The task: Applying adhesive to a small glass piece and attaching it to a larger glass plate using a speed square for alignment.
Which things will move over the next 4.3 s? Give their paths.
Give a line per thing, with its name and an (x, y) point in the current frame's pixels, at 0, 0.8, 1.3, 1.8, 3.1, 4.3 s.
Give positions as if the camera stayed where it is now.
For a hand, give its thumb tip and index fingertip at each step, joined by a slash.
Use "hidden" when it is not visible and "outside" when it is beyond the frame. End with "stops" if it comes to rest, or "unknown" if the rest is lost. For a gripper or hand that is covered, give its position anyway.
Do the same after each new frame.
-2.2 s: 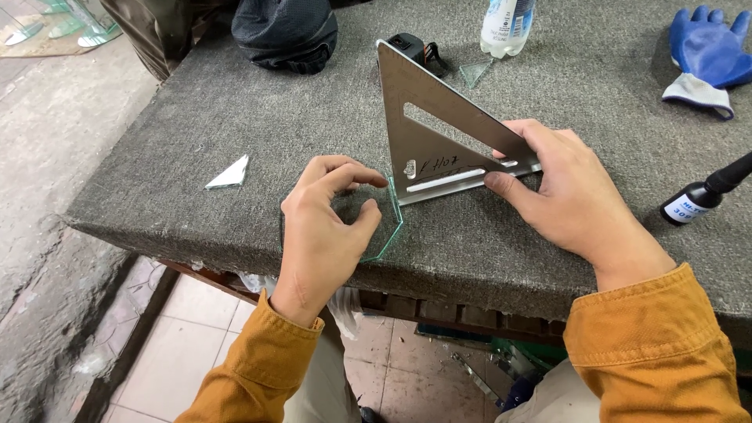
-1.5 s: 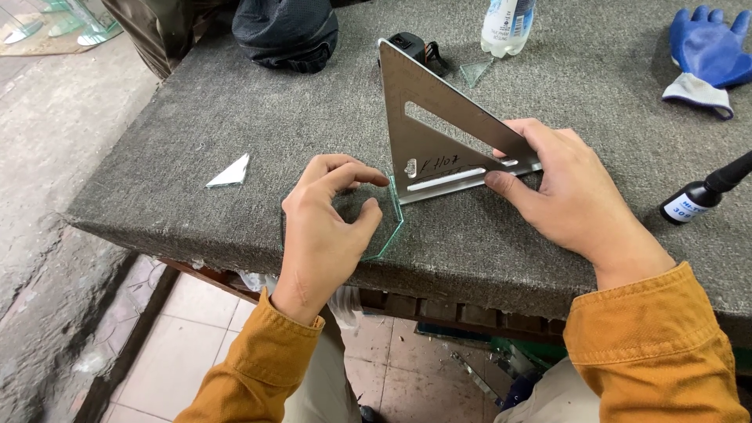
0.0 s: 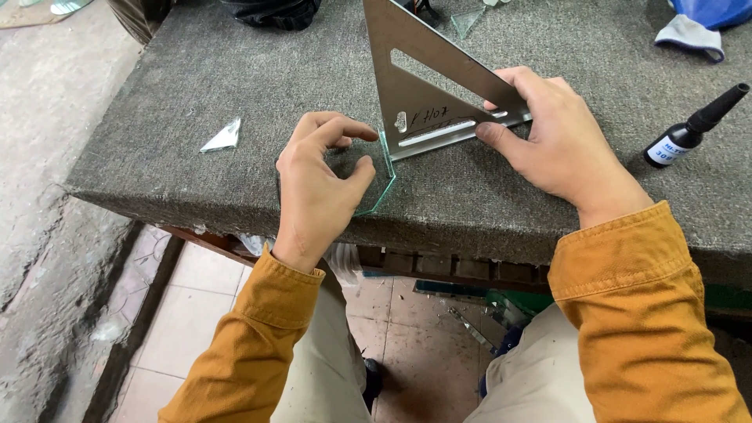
left hand: (363, 157)/(375, 140) (377, 161)/(374, 134) (384, 162)/(378, 135) (389, 163)/(379, 135) (393, 164)/(381, 136) (376, 153)/(375, 143)

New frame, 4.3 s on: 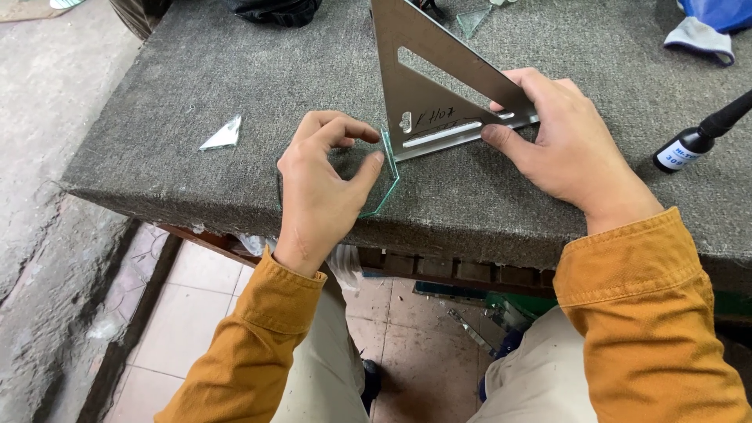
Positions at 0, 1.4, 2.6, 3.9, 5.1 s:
left hand: (379, 153)/(378, 142) (378, 155)/(382, 144) (379, 158)/(378, 143) (388, 162)/(381, 142) (391, 164)/(382, 138)

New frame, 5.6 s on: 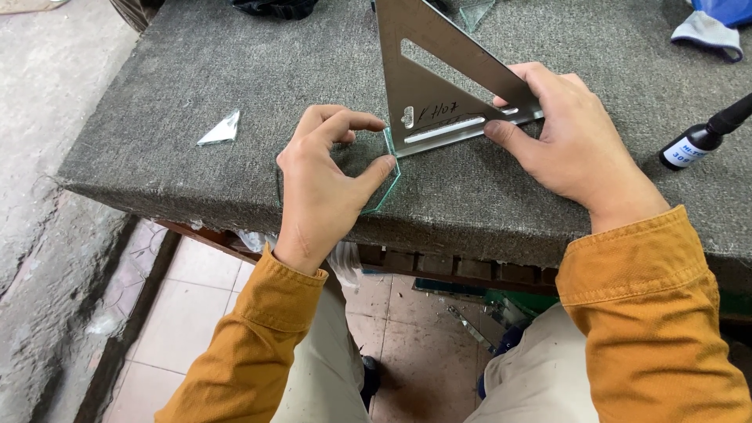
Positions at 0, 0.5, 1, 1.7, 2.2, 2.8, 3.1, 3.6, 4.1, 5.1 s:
left hand: (394, 161)/(384, 133) (395, 162)/(385, 133) (394, 161)/(385, 133) (331, 143)/(319, 109) (353, 153)/(349, 128) (388, 170)/(373, 138) (398, 175)/(378, 135) (395, 189)/(381, 142) (392, 196)/(385, 149) (394, 196)/(383, 141)
right hand: (492, 128)/(496, 96) (492, 128)/(497, 93) (492, 127)/(497, 96) (498, 101)/(515, 57) (505, 92)/(513, 61) (506, 101)/(517, 74) (504, 110)/(514, 84) (517, 111)/(514, 106) (515, 105)/(509, 106) (515, 106)/(508, 106)

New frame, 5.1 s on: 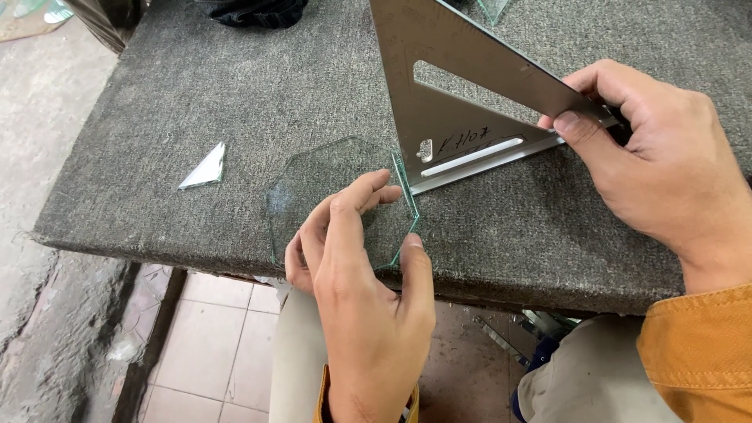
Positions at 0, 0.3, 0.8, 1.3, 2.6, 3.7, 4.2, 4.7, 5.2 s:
metal speed square: (466, 105) (465, 105) (463, 104) (463, 103) (461, 102) (465, 104) (471, 118) (505, 172) (531, 185)
left hand: (409, 249)/(391, 183) (409, 250)/(391, 182) (411, 248)/(392, 182) (416, 246)/(391, 183) (417, 247)/(396, 183) (413, 241)/(406, 186) (400, 242)/(374, 176) (377, 195)/(353, 164) (380, 231)/(381, 210)
right hand: (559, 115)/(549, 115) (558, 116)/(548, 117) (566, 111)/(554, 123) (568, 108)/(556, 121) (571, 112)/(556, 123) (569, 112)/(554, 123) (570, 130)/(558, 109) (589, 146)/(565, 116) (590, 143)/(568, 138)

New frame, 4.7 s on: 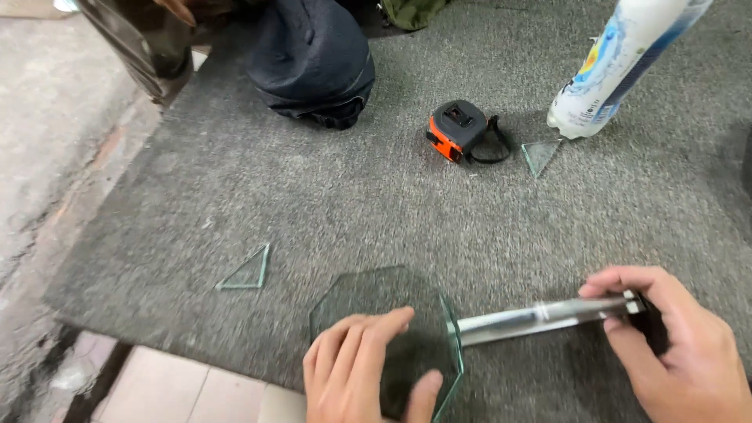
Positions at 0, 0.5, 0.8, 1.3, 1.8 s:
metal speed square: (535, 317) (559, 339) (554, 335) (527, 309) (509, 296)
left hand: (439, 367)/(411, 316) (411, 357)/(411, 329) (414, 374)/(395, 350) (441, 367)/(436, 337) (454, 366)/(446, 332)
right hand: (615, 317)/(596, 283) (617, 316)/(595, 299) (604, 327)/(586, 298) (612, 319)/(597, 291) (606, 314)/(597, 295)

